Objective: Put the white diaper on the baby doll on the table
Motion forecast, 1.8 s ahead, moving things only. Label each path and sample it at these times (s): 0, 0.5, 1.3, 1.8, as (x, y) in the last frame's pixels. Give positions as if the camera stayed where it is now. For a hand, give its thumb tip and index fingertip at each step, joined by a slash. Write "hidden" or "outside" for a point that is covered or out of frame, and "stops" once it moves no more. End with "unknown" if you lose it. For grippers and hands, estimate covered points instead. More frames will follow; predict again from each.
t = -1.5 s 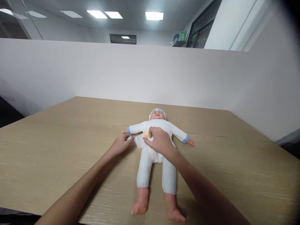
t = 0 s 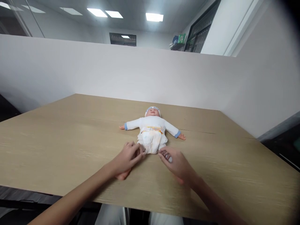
left hand: (146, 155)/(142, 157) (147, 148)/(141, 152) (146, 144)/(140, 139) (147, 142)/(146, 144)
right hand: (160, 155)/(159, 156) (154, 154)/(153, 152) (156, 148)/(160, 144) (156, 147)/(157, 148)

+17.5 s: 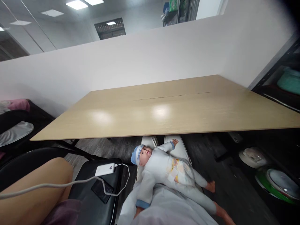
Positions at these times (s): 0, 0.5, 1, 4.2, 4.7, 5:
baby doll in white outfit: (164, 169) (164, 169) (163, 161) (157, 173) stops
white diaper: (180, 173) (180, 173) (184, 176) (181, 156) (179, 160) (186, 163)

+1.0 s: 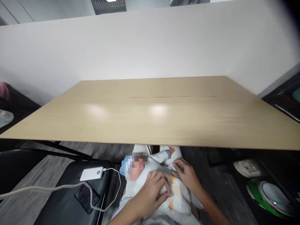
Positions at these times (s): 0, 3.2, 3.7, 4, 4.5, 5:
baby doll in white outfit: (157, 178) (149, 192) (148, 193) (147, 194) (141, 199) (171, 186)
white diaper: (179, 194) (178, 172) (174, 169) (179, 170) stops
left hand: (171, 197)/(169, 194) outside/(184, 207) outside/(184, 210) outside/(182, 212) outside (134, 175)/(129, 153)

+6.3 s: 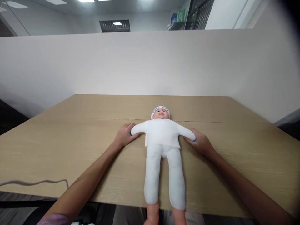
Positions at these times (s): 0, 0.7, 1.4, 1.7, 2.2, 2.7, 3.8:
baby doll in white outfit: (163, 139) (160, 115) stops
white diaper: (194, 219) (194, 219) (194, 219) (194, 219) outside outside (167, 206)
left hand: (141, 133)/(137, 128) (137, 116)/(136, 110) (136, 120)/(134, 114) (152, 218)/(156, 213) outside outside outside/(171, 221)
right hand: (185, 137)/(187, 134) (181, 117)/(183, 113) (183, 129)/(189, 117) outside outside unknown

